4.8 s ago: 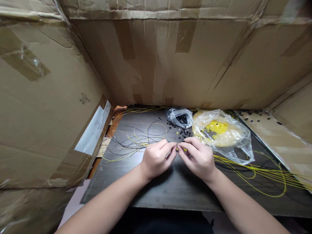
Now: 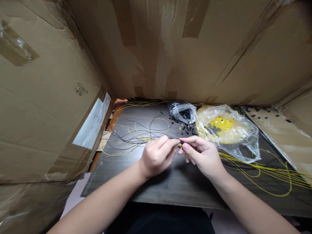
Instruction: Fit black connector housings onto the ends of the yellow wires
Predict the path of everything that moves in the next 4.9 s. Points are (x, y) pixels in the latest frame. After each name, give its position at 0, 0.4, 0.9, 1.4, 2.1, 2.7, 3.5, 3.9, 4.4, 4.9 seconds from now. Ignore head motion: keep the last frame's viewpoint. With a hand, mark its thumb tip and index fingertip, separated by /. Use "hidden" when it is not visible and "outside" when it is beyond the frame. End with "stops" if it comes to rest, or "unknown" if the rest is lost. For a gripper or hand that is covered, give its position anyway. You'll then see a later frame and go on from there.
right hand: (183, 146)/(179, 142) (184, 146)/(179, 141) (183, 147)/(179, 141) (183, 146)/(180, 142) (189, 144)/(184, 144) (185, 148)/(184, 145) stops

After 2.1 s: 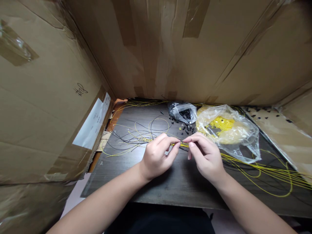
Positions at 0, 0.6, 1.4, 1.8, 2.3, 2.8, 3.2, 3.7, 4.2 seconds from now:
right hand: (190, 145)/(184, 144) (185, 148)/(184, 146) (186, 149)/(184, 147) (185, 149)/(183, 146) stops

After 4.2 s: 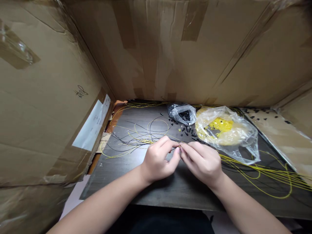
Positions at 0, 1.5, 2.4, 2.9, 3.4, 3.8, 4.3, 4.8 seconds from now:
right hand: (183, 151)/(180, 146) (183, 150)/(180, 148) (185, 150)/(180, 145) (183, 155)/(179, 147) (192, 149)/(185, 137) (193, 144)/(191, 139) (185, 146)/(182, 143) (184, 148)/(181, 144)

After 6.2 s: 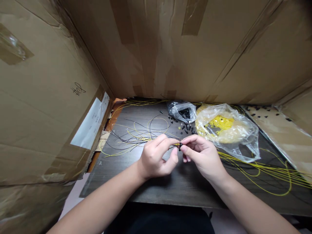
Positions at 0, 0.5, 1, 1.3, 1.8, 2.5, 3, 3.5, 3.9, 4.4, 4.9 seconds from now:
left hand: (175, 151)/(180, 144) (174, 147)/(178, 146) (177, 145)/(177, 147) (178, 145)/(178, 148) (179, 146)/(180, 148) (177, 147)/(181, 144) stops
right hand: (181, 149)/(182, 144) (185, 144)/(182, 138) (187, 143)/(184, 141) (182, 151)/(182, 144) (182, 149)/(184, 146) (183, 148)/(180, 144) (182, 149)/(181, 140) (183, 147)/(180, 143) stops

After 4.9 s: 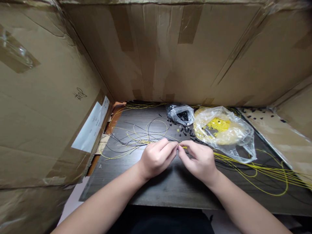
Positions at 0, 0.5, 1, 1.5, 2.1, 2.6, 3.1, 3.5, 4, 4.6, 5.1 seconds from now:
right hand: (182, 149)/(179, 145) (184, 141)/(180, 130) (182, 143)/(179, 141) (179, 147)/(176, 142) (180, 148)/(178, 144) (179, 147)/(177, 145) (181, 146)/(177, 144) stops

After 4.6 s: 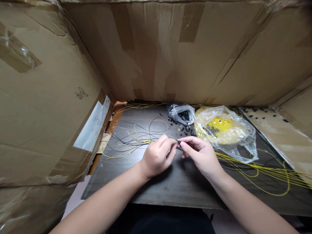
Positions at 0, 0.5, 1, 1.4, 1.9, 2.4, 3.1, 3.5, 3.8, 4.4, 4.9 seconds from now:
right hand: (181, 144)/(178, 141) (181, 144)/(177, 142) (181, 143)/(177, 141) (181, 142)/(177, 141) (181, 143)/(176, 142) (180, 143)/(177, 142) (180, 143)/(177, 142) (183, 145)/(181, 145) (183, 146)/(181, 148) (183, 147)/(181, 145) (185, 149)/(178, 145)

